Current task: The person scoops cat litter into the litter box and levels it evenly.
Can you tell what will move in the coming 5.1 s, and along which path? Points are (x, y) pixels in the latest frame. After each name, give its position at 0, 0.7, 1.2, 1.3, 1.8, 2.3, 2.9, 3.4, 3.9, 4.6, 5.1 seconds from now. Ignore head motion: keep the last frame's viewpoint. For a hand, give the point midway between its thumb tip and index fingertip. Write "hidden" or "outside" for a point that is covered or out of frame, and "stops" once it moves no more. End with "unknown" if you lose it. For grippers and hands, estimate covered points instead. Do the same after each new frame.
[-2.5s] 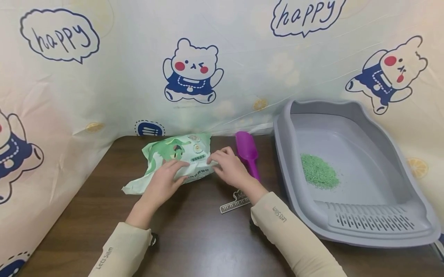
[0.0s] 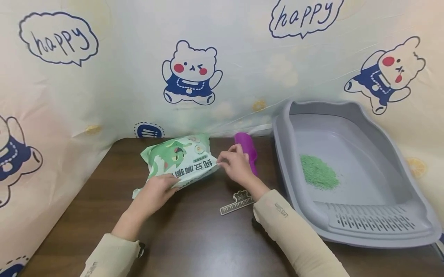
wide metal bag clip: (237, 204) (237, 204) (237, 204) (237, 204) (237, 204) (237, 204) (235, 203) (219, 191) (217, 172) (205, 173) (197, 176)
left hand: (172, 188) (164, 190) (155, 192) (153, 192) (141, 192) (175, 183) (176, 183) (171, 185) stops
right hand: (211, 164) (194, 175) (206, 170) (208, 168) (209, 169) (208, 171) (230, 197) (220, 189) (219, 172) (212, 170) (203, 172)

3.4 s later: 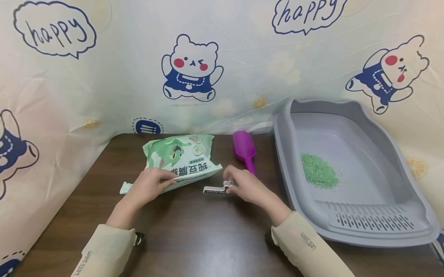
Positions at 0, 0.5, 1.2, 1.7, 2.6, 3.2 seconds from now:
wide metal bag clip: (219, 189) (217, 169) (205, 171) (197, 174) (187, 176) (183, 178)
right hand: (219, 187) (218, 170) (212, 168) (203, 169) (188, 172) (181, 174)

